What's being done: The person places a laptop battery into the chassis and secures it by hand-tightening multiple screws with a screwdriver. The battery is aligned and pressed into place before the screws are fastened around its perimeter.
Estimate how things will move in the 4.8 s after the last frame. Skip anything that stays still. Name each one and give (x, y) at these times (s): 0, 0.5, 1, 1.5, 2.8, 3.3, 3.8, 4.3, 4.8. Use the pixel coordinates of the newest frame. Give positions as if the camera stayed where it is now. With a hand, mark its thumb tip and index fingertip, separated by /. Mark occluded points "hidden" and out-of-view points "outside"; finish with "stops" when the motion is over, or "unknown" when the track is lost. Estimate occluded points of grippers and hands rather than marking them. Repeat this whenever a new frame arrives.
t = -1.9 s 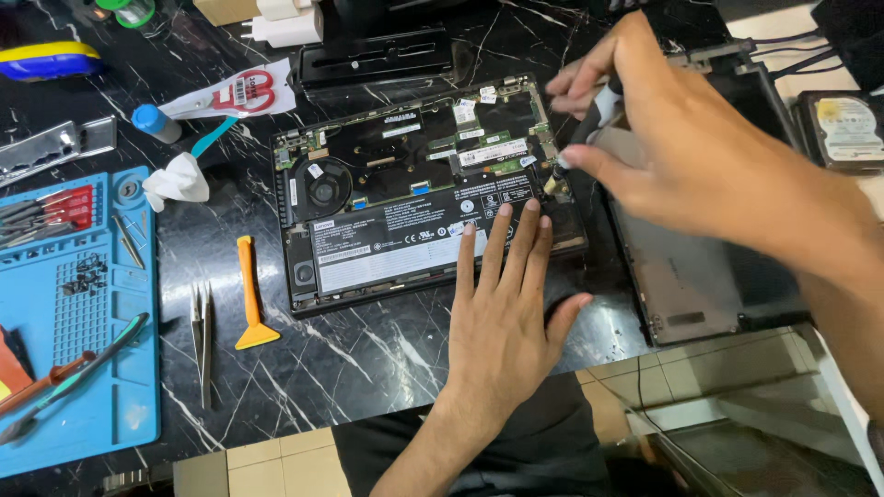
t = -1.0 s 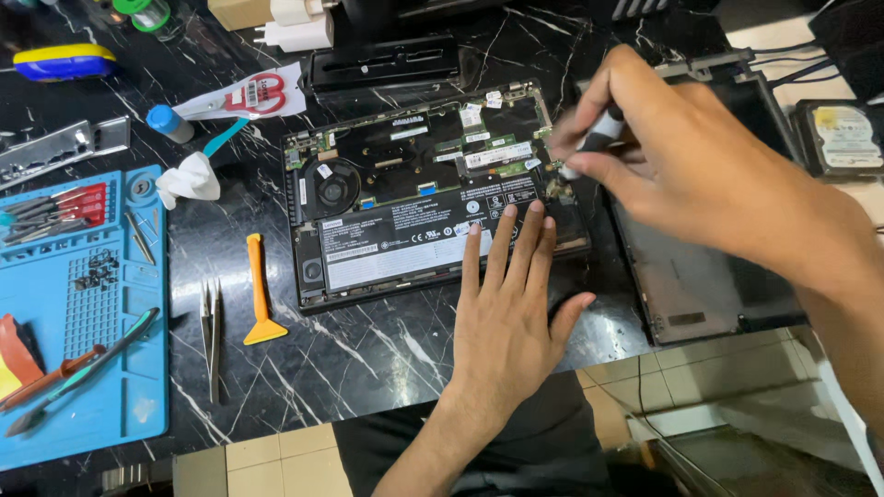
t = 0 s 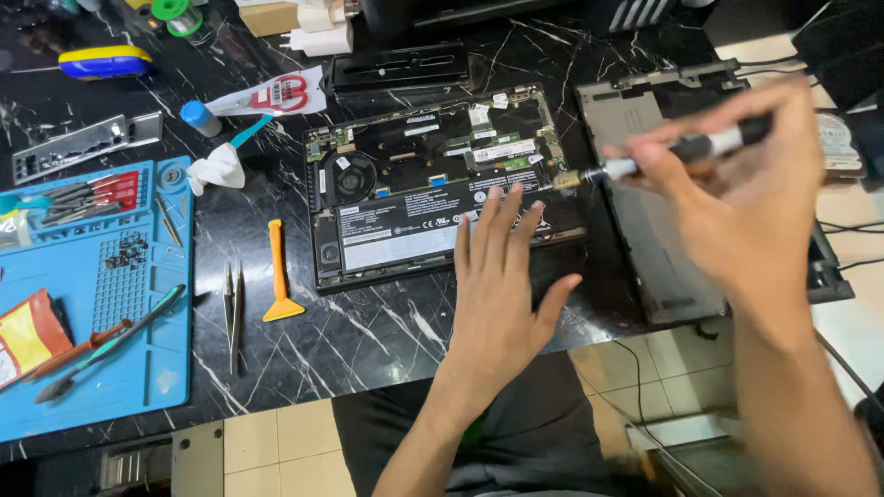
black and white precision screwdriver: (670, 152) (523, 295) (483, 312) (497, 325) (496, 319) (494, 321) (513, 318) (516, 318) (501, 254)
tiny silver screw: hidden hidden hidden hidden (375, 313) (377, 317) (392, 320) (406, 336) (398, 266)
left hand: (576, 271)/(540, 208) (421, 299)/(422, 292) (370, 307)/(372, 298) (392, 315)/(380, 305) (364, 314)/(371, 310) (376, 317)/(382, 311) (387, 321)/(393, 316) (404, 337)/(410, 329) (314, 311)/(321, 297)
right hand: (642, 144)/(707, 124) (533, 314)/(535, 288) (494, 329)/(485, 306) (495, 342)/(492, 313) (520, 329)/(522, 317) (515, 332)/(520, 322) (535, 332)/(536, 318) (536, 327)/(542, 307) (526, 257)/(535, 226)

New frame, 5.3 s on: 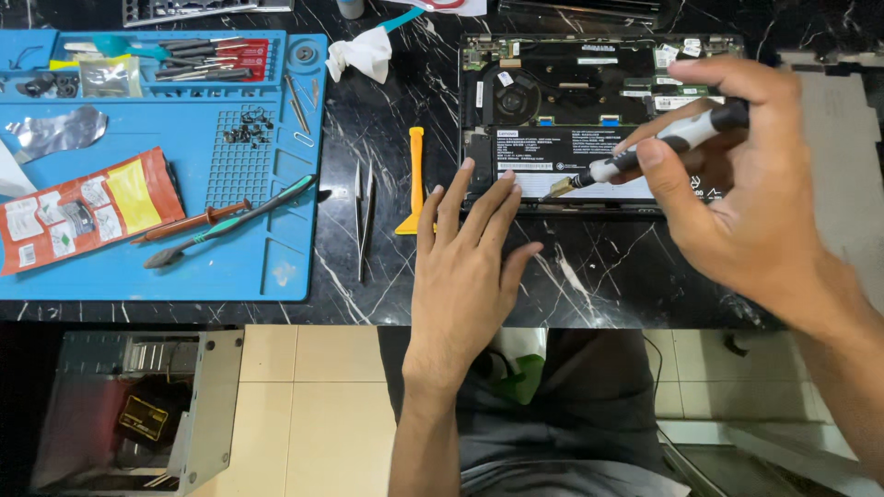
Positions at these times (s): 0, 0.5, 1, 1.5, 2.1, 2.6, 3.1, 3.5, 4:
black and white precision screwdriver: (649, 150) (619, 160) (609, 160) (578, 152) (570, 151) (558, 160) (557, 171) (571, 151) (561, 153)
left hand: (540, 241)/(518, 189) (541, 242)/(518, 189) (540, 243)/(518, 189) (540, 243)/(521, 216) (540, 243)/(522, 206) stops
right hand: (640, 147)/(681, 76) (611, 161)/(635, 95) (597, 169)/(612, 96) (569, 177)/(567, 156) (525, 184)/(566, 128) (530, 188)/(546, 154) (523, 189)/(568, 142) (529, 166)/(575, 123) (536, 119)/(557, 103)

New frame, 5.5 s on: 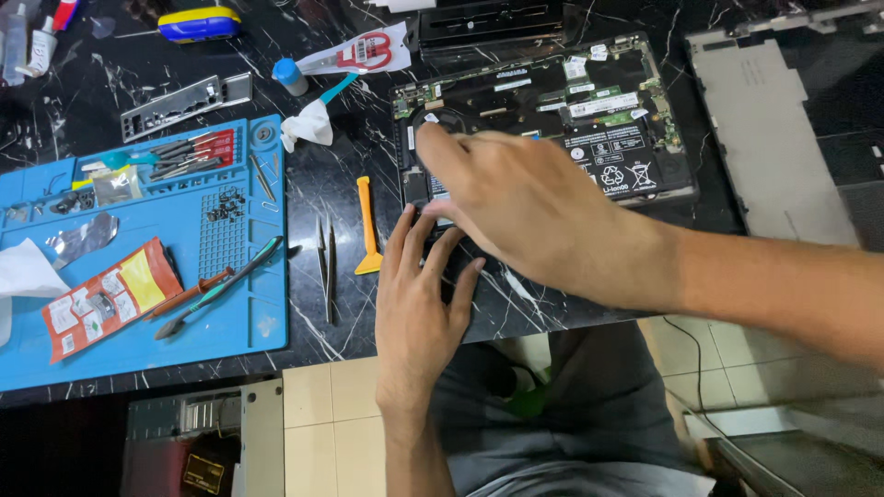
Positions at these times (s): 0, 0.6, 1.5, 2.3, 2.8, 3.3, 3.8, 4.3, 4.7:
black and white precision screwdriver: hidden hidden (639, 192) (562, 213) (529, 218) (495, 204) (464, 192) (459, 191) (454, 190)
left hand: (475, 260)/(460, 230) (476, 261)/(461, 227) (483, 256)/(467, 226) (483, 243)/(462, 219) (471, 253)/(454, 227) (466, 258)/(448, 229) stops
right hand: (430, 211)/(442, 174) (487, 235)/(428, 208) (623, 190)/(678, 185) (555, 232)/(596, 209) (515, 223)/(542, 201) (428, 207)/(460, 196) (467, 194)/(461, 166) (430, 191)/(454, 174) (465, 205)/(433, 165)

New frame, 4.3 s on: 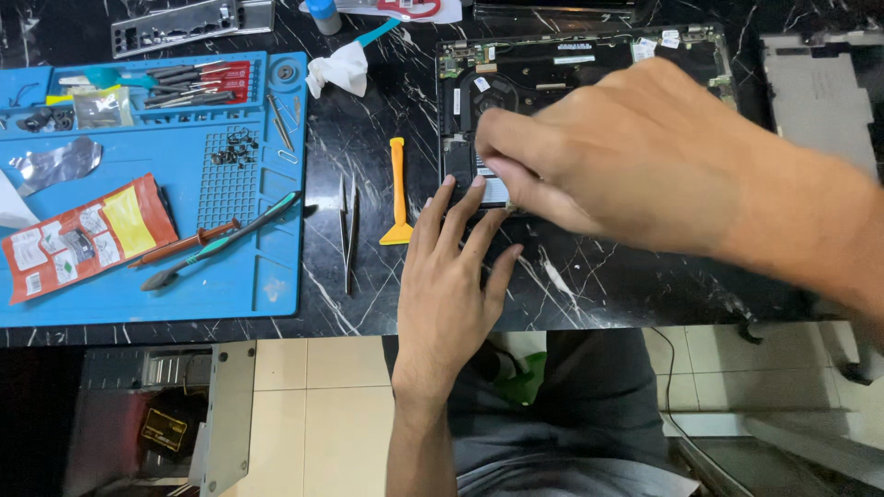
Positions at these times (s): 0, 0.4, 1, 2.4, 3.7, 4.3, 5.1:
black and white precision screwdriver: (529, 169) (527, 167) (529, 151) (535, 149) hidden (533, 175) hidden
right hand: (499, 165)/(527, 149) (537, 185)/(505, 135) (505, 197)/(501, 144) (541, 165)/(529, 154) (493, 202)/(533, 171) (518, 196)/(525, 169) (495, 198)/(514, 171)

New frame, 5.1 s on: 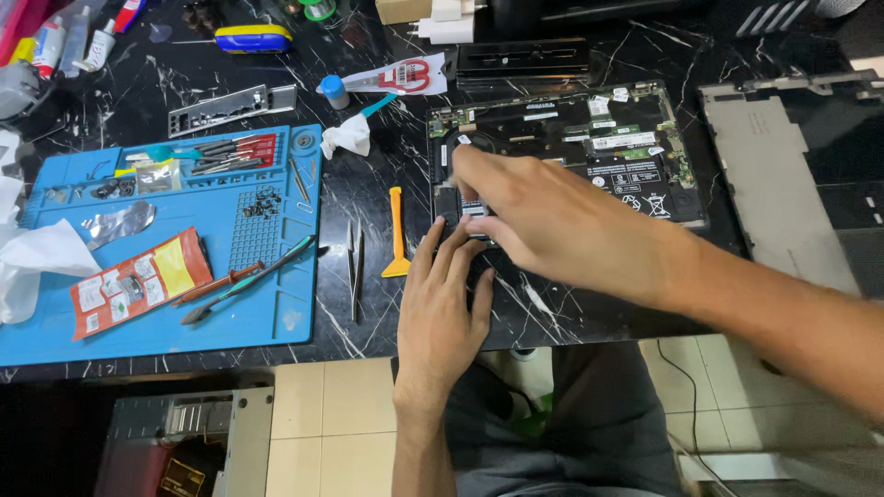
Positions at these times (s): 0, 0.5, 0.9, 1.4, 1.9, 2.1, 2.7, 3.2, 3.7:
black and white precision screwdriver: hidden hidden (495, 210) (766, 222) (766, 243) (766, 238) (793, 237) (610, 253) (565, 243)
left hand: (487, 269)/(483, 247) (487, 273)/(487, 244) (485, 274)/(485, 244) (494, 267)/(488, 246) (518, 256)/(497, 241) (524, 249)/(503, 237) (520, 251)/(506, 239) (498, 251)/(487, 245) (494, 262)/(482, 243)
right hand: (468, 231)/(479, 208) (501, 238)/(468, 220) (493, 227)/(492, 201) (758, 226)/(743, 222) (765, 252)/(796, 243) (768, 248)/(796, 242) (785, 250)/(822, 239) (617, 270)/(656, 252) (567, 247)/(604, 236)

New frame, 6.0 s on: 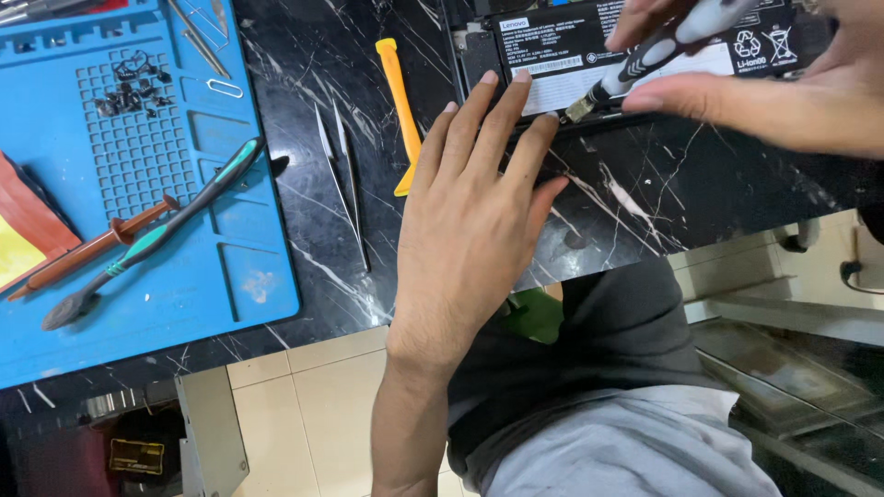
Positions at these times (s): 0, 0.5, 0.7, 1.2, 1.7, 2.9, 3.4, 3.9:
black and white precision screwdriver: hidden hidden hidden (637, 8) outside outside outside (673, 5)

